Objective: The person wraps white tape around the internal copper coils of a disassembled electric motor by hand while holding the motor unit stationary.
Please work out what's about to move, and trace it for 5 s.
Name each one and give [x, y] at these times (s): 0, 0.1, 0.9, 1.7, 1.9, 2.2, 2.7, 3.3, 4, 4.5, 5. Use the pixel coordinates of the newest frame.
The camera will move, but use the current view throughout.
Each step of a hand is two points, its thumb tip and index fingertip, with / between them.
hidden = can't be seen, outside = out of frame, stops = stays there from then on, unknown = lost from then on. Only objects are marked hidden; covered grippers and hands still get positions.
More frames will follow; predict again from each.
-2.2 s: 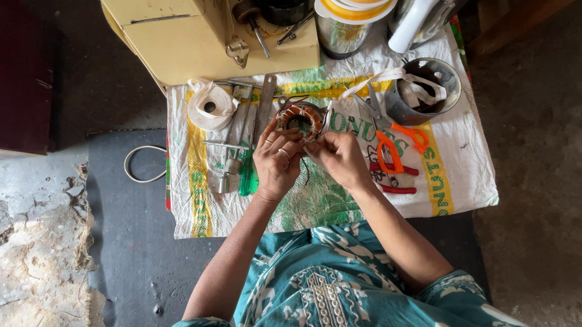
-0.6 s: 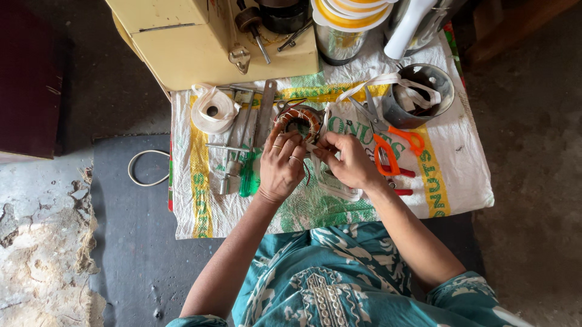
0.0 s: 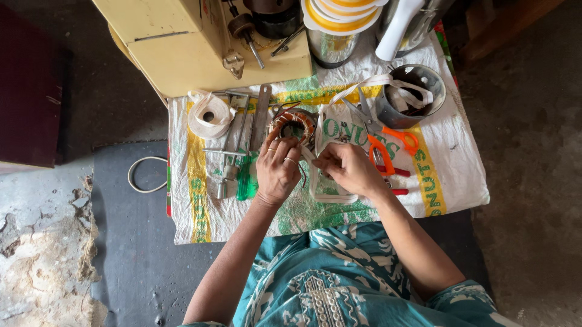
long white tape strip: [314, 173] [320, 141] [460, 148] [348, 172] [354, 168] [357, 164] [346, 179] [339, 188] [346, 193] [347, 197] [346, 202]
right hand: [319, 161]/[321, 165] [329, 146]/[330, 148] [512, 114]/[495, 113] [366, 138]/[382, 146] [382, 95]/[404, 91] [383, 84]/[390, 85] [353, 178]/[359, 171] [340, 158]/[344, 159] [329, 155]/[329, 155] [328, 158]/[326, 155] [321, 160]/[320, 156]

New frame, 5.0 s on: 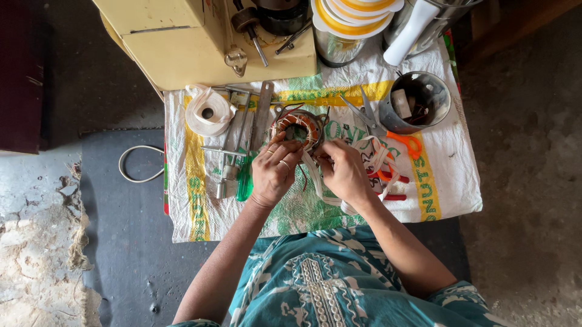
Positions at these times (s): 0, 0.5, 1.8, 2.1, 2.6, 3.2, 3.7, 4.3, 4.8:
long white tape strip: [344, 202] [331, 200] [346, 180] [346, 180] [341, 175] [327, 113] [299, 113] [318, 116] [302, 113]
right hand: [320, 159]/[319, 155] [317, 158]/[319, 154] [301, 138]/[296, 140] [307, 133]/[300, 137] [296, 83]/[295, 87] [349, 73]/[346, 58] [302, 97]/[307, 103] [324, 92]/[313, 74] [301, 97]/[308, 95]

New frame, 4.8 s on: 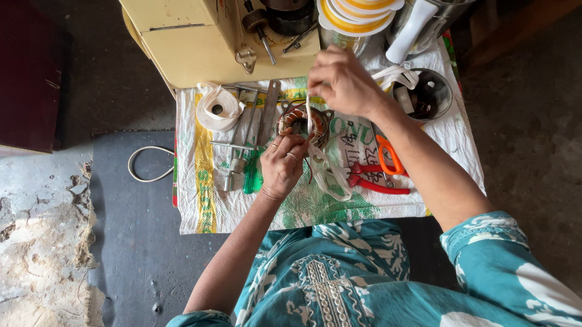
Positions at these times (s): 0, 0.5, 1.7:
long white tape strip: [309, 111] [343, 84] [347, 99]
right hand: [308, 95]/[316, 93] [373, 31]/[380, 14] [349, 154]/[351, 140]

